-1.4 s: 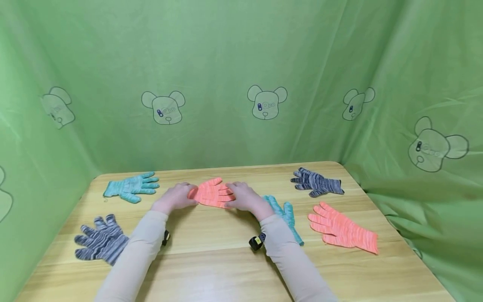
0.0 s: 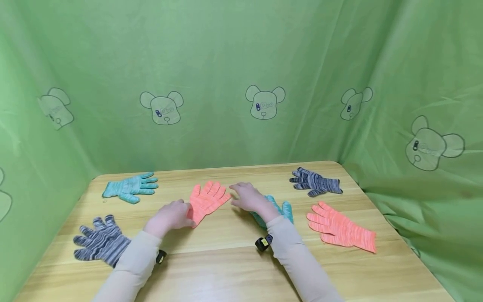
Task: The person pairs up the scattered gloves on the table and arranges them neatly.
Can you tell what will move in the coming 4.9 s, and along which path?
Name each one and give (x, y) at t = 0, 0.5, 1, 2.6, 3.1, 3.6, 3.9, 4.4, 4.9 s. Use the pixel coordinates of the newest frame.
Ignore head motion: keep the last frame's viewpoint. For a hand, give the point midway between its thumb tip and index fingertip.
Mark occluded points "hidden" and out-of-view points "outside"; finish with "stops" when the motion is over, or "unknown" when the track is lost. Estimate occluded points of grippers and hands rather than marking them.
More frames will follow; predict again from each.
orange knit glove: (206, 202) (207, 202) (206, 203) (207, 218) stops
orange knit glove: (340, 228) (340, 228) (340, 228) (340, 228) (337, 227) (333, 223) (332, 221) (331, 217) (323, 206)
left hand: (205, 221) (210, 200) (206, 207) (207, 224) stops
right hand: (242, 193) (263, 193) (271, 198) (335, 215) (344, 224) (341, 219) (342, 217) (342, 212) (333, 201)

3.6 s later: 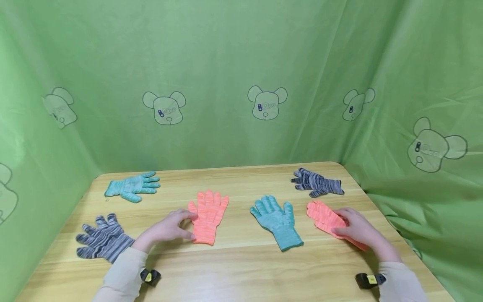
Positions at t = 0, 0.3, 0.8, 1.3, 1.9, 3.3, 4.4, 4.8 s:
orange knit glove: (334, 224) (333, 222) (332, 218) (325, 207) (307, 199) (258, 198) (234, 190) (228, 193)
left hand: (209, 225) (209, 225) (209, 225) (210, 225) (210, 224) (212, 218) (229, 200) (231, 201)
right hand: (342, 220) (343, 217) (343, 213) (335, 202) (317, 194) (269, 194) (247, 188) (241, 190)

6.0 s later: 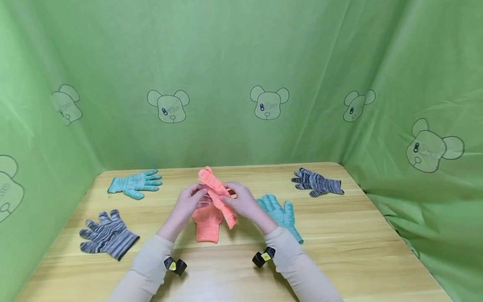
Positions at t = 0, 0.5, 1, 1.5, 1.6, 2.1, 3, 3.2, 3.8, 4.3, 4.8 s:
orange knit glove: (217, 194) (214, 198) (213, 197) (209, 198) (209, 199) (208, 201) (207, 203) (208, 203) (209, 206) (212, 211) (211, 212)
left hand: (220, 188) (215, 186) (212, 186) (209, 185) (209, 185) (209, 184) (205, 186) (205, 188) (206, 191) (207, 198) (205, 198)
right hand: (231, 191) (231, 191) (231, 192) (231, 192) (231, 192) (230, 197) (234, 194) (235, 195) (237, 198) stops

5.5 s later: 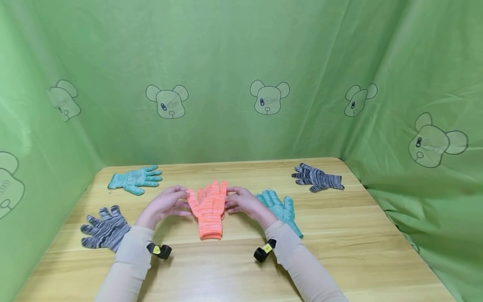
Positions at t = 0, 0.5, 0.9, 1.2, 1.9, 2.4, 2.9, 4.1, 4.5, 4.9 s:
left hand: (203, 194) (202, 194) (202, 193) (203, 194) (203, 196) (206, 197) (206, 200) (212, 192) stops

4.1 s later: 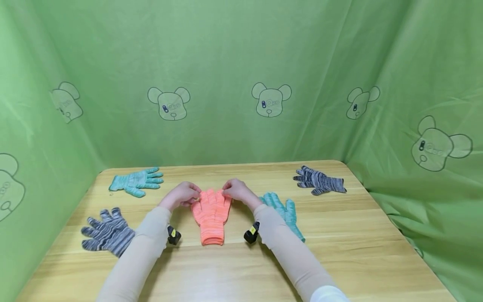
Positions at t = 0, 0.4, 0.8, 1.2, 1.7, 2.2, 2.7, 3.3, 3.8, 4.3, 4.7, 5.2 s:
left hand: (213, 194) (214, 194) (214, 194) (212, 196) (209, 197) (207, 202) (207, 204) (207, 206) (206, 206) (206, 204) (205, 200) (201, 194)
right hand: (235, 191) (234, 193) (233, 191) (231, 192) (234, 190) (239, 193) (240, 194) (240, 195) (241, 195) (241, 194) (243, 191) (253, 190)

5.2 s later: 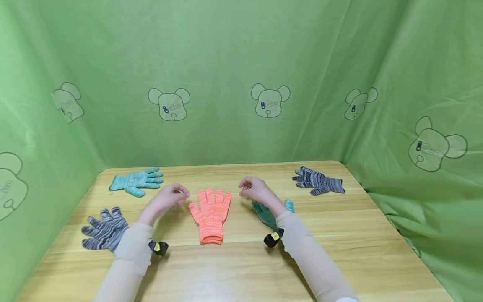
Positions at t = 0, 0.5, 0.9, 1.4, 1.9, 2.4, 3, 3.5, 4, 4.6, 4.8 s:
left hand: (201, 194) (193, 189) (184, 184) (165, 171) (153, 166) (151, 168) (151, 170) (154, 176) (153, 180) (154, 185) (154, 187)
right hand: (252, 190) (267, 193) (279, 201) (292, 211) (291, 218) (289, 219) (280, 216) stops

